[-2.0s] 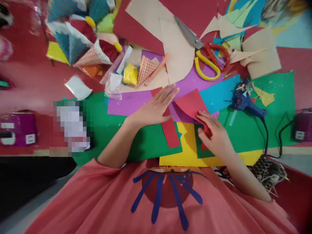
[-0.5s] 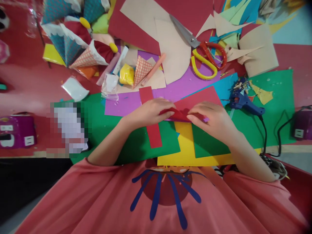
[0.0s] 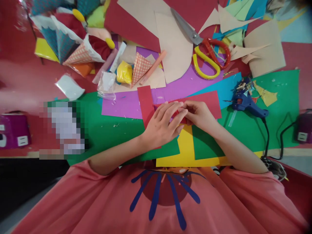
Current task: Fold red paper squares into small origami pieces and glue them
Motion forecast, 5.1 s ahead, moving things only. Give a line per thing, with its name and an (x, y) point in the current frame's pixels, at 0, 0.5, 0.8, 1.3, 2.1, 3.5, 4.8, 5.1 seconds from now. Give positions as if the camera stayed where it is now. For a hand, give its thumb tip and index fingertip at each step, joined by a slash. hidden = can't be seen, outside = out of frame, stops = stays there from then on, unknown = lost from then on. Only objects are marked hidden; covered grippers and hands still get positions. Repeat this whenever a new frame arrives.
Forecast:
wide red paper piece: (189, 107) (188, 108) (193, 111) (189, 113) (189, 115) (176, 125) stops
left hand: (183, 125)/(187, 109) (183, 128)/(183, 108) (184, 131)/(184, 112) (183, 129)/(183, 111) (183, 128)/(183, 110) (170, 106)/(166, 95) stops
right hand: (178, 109)/(183, 114) (192, 113)/(183, 110) (194, 113)/(186, 110) (188, 113)/(181, 108) (183, 102)/(183, 101) (180, 109)/(179, 113) (177, 113)/(179, 114) (181, 110)/(178, 112)

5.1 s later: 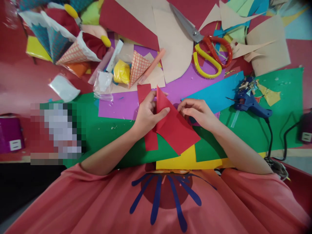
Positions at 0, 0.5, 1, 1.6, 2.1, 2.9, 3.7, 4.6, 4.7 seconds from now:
left hand: (171, 108)/(166, 96) (174, 110)/(167, 98) (162, 99)/(161, 101) (162, 97)/(159, 102) (160, 96)/(159, 101) (160, 94)/(157, 100) (157, 95)/(156, 99) (158, 94)/(155, 100) (164, 99)/(158, 104)
right hand: (181, 111)/(179, 114) (175, 113)/(180, 116) (174, 116)/(182, 119) (174, 118)/(183, 121) (175, 118)/(184, 121) (175, 118)/(184, 122) (176, 119)/(184, 122) (176, 118)/(184, 122) (176, 116)/(185, 119)

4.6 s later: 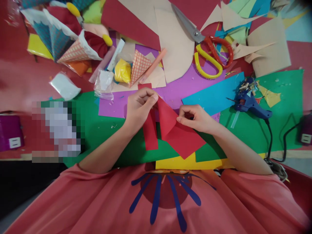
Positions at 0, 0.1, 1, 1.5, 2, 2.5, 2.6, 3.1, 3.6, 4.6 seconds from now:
wide red paper piece: (178, 131) (178, 129) (181, 123) (180, 124) (181, 119) (180, 117) (179, 116) (181, 113) (183, 111) (183, 127)
left hand: (159, 94)/(156, 100) (165, 98)/(159, 103) (170, 102)/(162, 108) (165, 102)/(162, 109) (170, 104)/(163, 111) (168, 105)/(163, 112) (167, 104)/(162, 112) (169, 105)/(162, 113) (171, 106)/(163, 113) (169, 111)/(177, 97)
right hand: (176, 118)/(185, 122) (176, 116)/(186, 119) (178, 112)/(190, 114) (179, 113)/(190, 114) (181, 107)/(191, 110) (183, 103)/(193, 108) (182, 103)/(193, 108) (185, 100)/(195, 106) (188, 98)/(197, 103) (187, 109)/(190, 112)

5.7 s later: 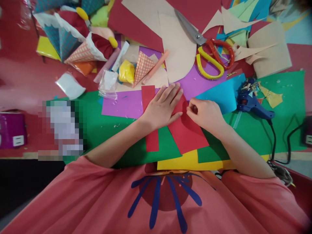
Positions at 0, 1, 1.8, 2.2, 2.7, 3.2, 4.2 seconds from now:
wide red paper piece: (186, 127) (180, 105) (182, 114) (175, 121) (172, 134) (170, 104) (157, 92)
blue paper strip: (221, 95) (221, 95) (221, 95) (221, 95) (221, 95) (221, 95) (200, 105)
right hand: (189, 109)/(189, 111) (194, 93)/(198, 101) (189, 111)/(190, 91) (183, 120)/(178, 107) (180, 138)/(171, 125) (192, 108)/(190, 86) (200, 102)/(190, 99)

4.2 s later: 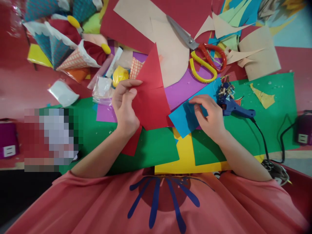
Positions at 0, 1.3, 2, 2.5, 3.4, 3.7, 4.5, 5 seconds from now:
wide red paper piece: (151, 98) (175, 118) (172, 125) (173, 127) (175, 126) (175, 131) stops
blue paper strip: (194, 109) (205, 97) stops
left hand: (130, 84)/(139, 84) (172, 114)/(173, 100) (169, 112)/(173, 111) (173, 111)/(173, 109) (171, 110)/(173, 107) (173, 114)/(176, 110) (171, 111)/(174, 109) (173, 114)/(175, 112)
right hand: (194, 106)/(185, 103) (184, 112)/(181, 98) (186, 118)/(181, 111) (184, 115)/(180, 113) (185, 112)/(182, 111) (182, 117)/(179, 116) stops

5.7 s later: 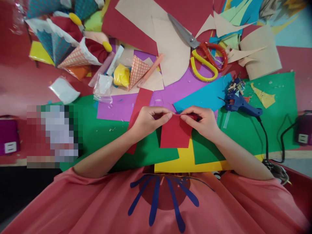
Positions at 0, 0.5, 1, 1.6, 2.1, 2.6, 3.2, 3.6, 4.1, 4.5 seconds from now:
wide red paper piece: (176, 131) (173, 130) (171, 131) (171, 137) (176, 129) (175, 137) (180, 139) (178, 145) (176, 141) (174, 140)
blue hot glue gun: (241, 105) (241, 105) (241, 105) (241, 105) (241, 105) (241, 105) (241, 105) (242, 104) (264, 110) (255, 113)
blue paper strip: (205, 97) (205, 97) (205, 97) (205, 97) (205, 97) (205, 97) (205, 97) (201, 102) (201, 109) (193, 102)
left hand: (174, 114)/(175, 117) (172, 114)/(173, 118) (171, 114)/(171, 118) (173, 120)/(174, 124) (163, 110)/(163, 115) (174, 119)/(173, 124) (176, 120)/(176, 124) (177, 125)/(180, 126) (173, 120)/(175, 121) (171, 120)/(174, 120)
right hand: (180, 116)/(179, 118) (181, 115)/(180, 117) (181, 115)/(180, 118) (179, 121)/(179, 124) (187, 113)/(188, 118) (182, 121)/(183, 125) (228, 113)/(226, 108) (241, 110)/(246, 100) (258, 116)/(270, 111) (246, 116)/(243, 106)

